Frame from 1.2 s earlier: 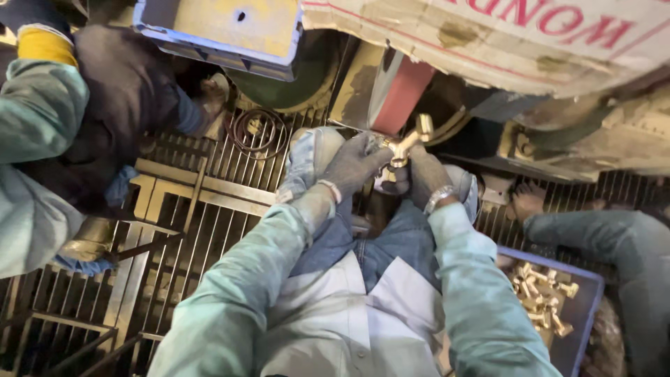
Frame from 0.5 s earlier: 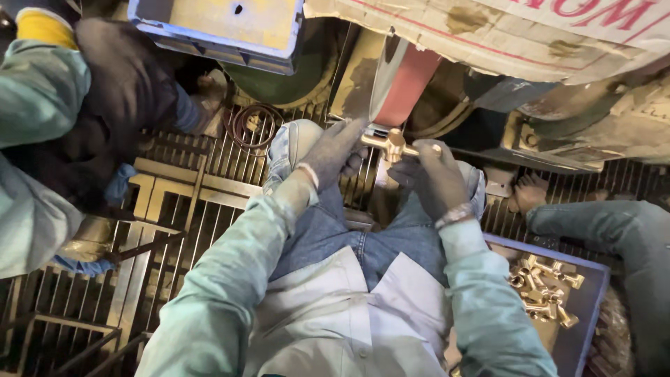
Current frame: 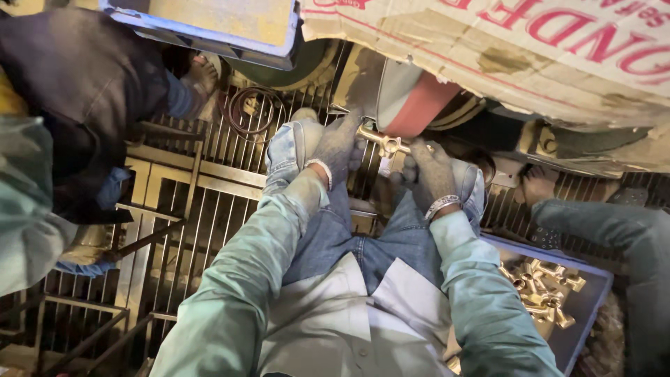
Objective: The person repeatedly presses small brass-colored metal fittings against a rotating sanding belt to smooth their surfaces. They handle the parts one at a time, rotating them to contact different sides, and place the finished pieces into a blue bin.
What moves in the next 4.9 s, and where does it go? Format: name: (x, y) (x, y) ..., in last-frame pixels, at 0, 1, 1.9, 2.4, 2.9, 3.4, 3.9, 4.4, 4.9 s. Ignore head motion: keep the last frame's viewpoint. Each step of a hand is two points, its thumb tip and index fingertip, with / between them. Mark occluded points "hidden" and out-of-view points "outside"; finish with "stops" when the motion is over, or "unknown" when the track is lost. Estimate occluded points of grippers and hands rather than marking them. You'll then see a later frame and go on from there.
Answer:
brass tap fitting: (388, 146) (386, 144) (389, 137) (371, 170) (287, 40) outside stops
small crumpled gray rag: hidden hidden hidden hidden hidden hidden hidden (382, 163) (400, 171)
left hand: (358, 107)/(365, 125) (353, 110)/(360, 128) (355, 105)/(366, 126) (351, 132)/(354, 133) (224, 32)/(238, 39) (372, 150)/(372, 162) (384, 155)/(379, 160) (392, 159)/(395, 155) (396, 170)/(408, 161)
right hand: (416, 140)/(411, 148) (412, 133)/(408, 138) (418, 134)/(410, 139) (371, 216)/(380, 194) (379, 188)/(379, 180) (384, 179)/(383, 170) (380, 181)/(379, 172) (375, 183)/(379, 166) (386, 187)/(390, 169)

